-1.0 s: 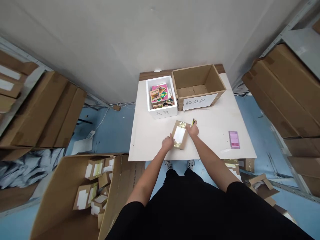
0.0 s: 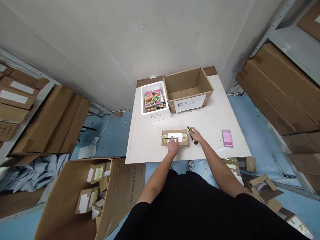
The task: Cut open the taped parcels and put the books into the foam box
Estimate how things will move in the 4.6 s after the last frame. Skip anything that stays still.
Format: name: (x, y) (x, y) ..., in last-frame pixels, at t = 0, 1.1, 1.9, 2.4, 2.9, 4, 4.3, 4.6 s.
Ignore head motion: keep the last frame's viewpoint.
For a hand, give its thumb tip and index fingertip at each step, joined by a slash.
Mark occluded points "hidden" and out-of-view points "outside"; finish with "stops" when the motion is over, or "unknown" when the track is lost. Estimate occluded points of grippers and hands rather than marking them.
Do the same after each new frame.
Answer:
small taped cardboard parcel: (174, 138) (178, 137) (163, 137) (162, 135) (155, 136) (160, 137) stops
black and yellow utility knife: (192, 135) (188, 142) (172, 139) (171, 141) (162, 141) (162, 137) (162, 136) (167, 146)
left hand: (182, 145)/(178, 137) (173, 136)/(172, 129) (156, 141)/(156, 137) (160, 141)/(158, 135) (152, 144)/(153, 129) (160, 147)/(158, 131) stops
right hand: (189, 130)/(189, 128) (183, 142)/(188, 142) (171, 132)/(171, 133) (169, 134)/(170, 136) (159, 134)/(161, 136) unknown

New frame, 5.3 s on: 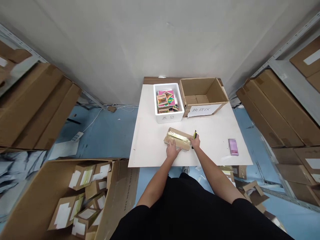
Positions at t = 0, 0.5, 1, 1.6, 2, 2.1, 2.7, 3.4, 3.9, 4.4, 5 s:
small taped cardboard parcel: (178, 139) (180, 139) (179, 139) (179, 138) (179, 138) (179, 138) (181, 138) (186, 139) stops
black and yellow utility knife: (194, 137) (197, 143) (198, 142) (199, 143) (198, 141) (199, 143) (195, 137) (199, 138) (204, 143) (208, 148) (209, 144)
left hand: (182, 147)/(174, 140) (181, 148)/(180, 137) (181, 145)/(180, 137) (182, 145)/(180, 136) (183, 144)/(180, 136) (183, 144)/(180, 136) (175, 138)/(171, 132) (186, 153)/(190, 140) (191, 147)/(187, 139) (190, 146)/(187, 139) (186, 140)/(184, 134)
right hand: (189, 137)/(193, 135) (194, 137)/(194, 138) (193, 139)/(195, 141) (197, 140)/(198, 142) (195, 139)/(195, 141) (195, 141)/(196, 142) (187, 140)/(194, 137) (192, 142)/(199, 138) (203, 139)/(201, 138) (204, 145)/(204, 146) (208, 144)/(209, 143)

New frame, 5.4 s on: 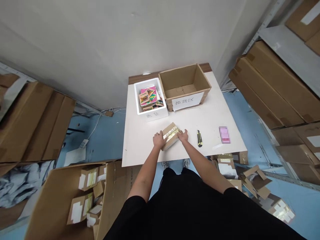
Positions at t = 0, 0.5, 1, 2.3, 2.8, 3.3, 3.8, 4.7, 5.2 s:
small taped cardboard parcel: (170, 135) (158, 137) (161, 138) (151, 143) (149, 140) (134, 139) (130, 140) stops
small pink picture book: hidden (160, 138) (163, 137) (159, 140) (154, 137) (170, 131) stops
clear plastic bag: hidden hidden (160, 138) (155, 140) (150, 138) (168, 131) (170, 134) (172, 137) hidden
left hand: (167, 137)/(161, 131) (147, 138)/(149, 138) (151, 144)/(150, 134) (149, 156)/(152, 154) (146, 153)/(149, 153) (131, 153)/(134, 151) (170, 140)/(169, 135) (169, 138)/(168, 136) (168, 135)/(167, 132)
right hand: (176, 133)/(184, 130) (162, 130)/(168, 123) (168, 134)/(175, 124) (154, 148)/(150, 139) (149, 144)/(146, 137) (168, 140)/(165, 131) (178, 146)/(175, 137) (178, 146)/(173, 138) (177, 135)/(179, 127)

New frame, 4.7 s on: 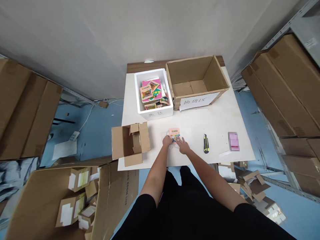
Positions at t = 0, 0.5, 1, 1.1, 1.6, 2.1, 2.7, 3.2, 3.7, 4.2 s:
small pink picture book: (174, 135) (177, 134) (172, 126) (172, 124) (167, 118) (171, 112) (166, 109) (147, 91) stops
left hand: (172, 140)/(171, 138) (173, 139)/(172, 136) (163, 138)/(161, 125) (164, 135)/(161, 124) (160, 136)/(158, 118) (180, 132)/(174, 116) (157, 122)/(157, 107) (129, 90)/(121, 83) (154, 122)/(153, 115) (166, 145)/(160, 138)
right hand: (181, 150)/(176, 140) (183, 140)/(185, 131) (177, 140)/(177, 126) (176, 140)/(176, 125) (175, 135)/(175, 119) (181, 138)/(175, 124) (173, 117)/(172, 107) (158, 85)/(162, 78) (170, 115)/(173, 107) (184, 146)/(185, 138)

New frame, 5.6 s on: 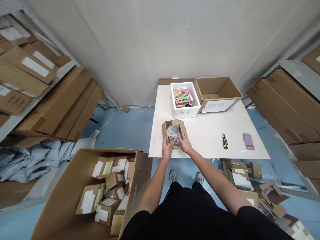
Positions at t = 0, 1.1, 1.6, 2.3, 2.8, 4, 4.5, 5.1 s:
small taped cardboard parcel: (174, 134) outside hidden hidden hidden hidden hidden hidden
clear plastic bag: (174, 135) outside hidden hidden hidden hidden hidden hidden
taped cardboard parcel with white label: (103, 167) (103, 167) (103, 167) (103, 167) (103, 167) (107, 166) (102, 171) (106, 145)
left hand: (173, 145)/(174, 144) (313, 195)/outside (268, 159)/(277, 153) (141, 170)/(137, 160) (98, 216)/(86, 213) (113, 174)/(107, 173) (102, 181)/(100, 180) (99, 161)/(97, 155)
right hand: (179, 147)/(176, 137) (316, 215)/outside (274, 163)/(279, 155) (151, 162)/(144, 155) (107, 184)/(93, 181) (115, 161)/(108, 160) (111, 163)/(108, 163) (124, 146)/(120, 141)

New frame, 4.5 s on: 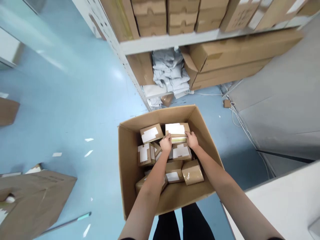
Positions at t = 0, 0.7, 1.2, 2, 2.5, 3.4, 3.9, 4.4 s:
taped cardboard parcel with white label: (178, 132) (268, 175) outside outside outside outside outside outside
left hand: (170, 139)/(170, 134) (232, 171)/(238, 161) outside outside outside outside outside outside
right hand: (188, 137)/(185, 132) (268, 197)/(269, 182) outside outside outside outside outside outside

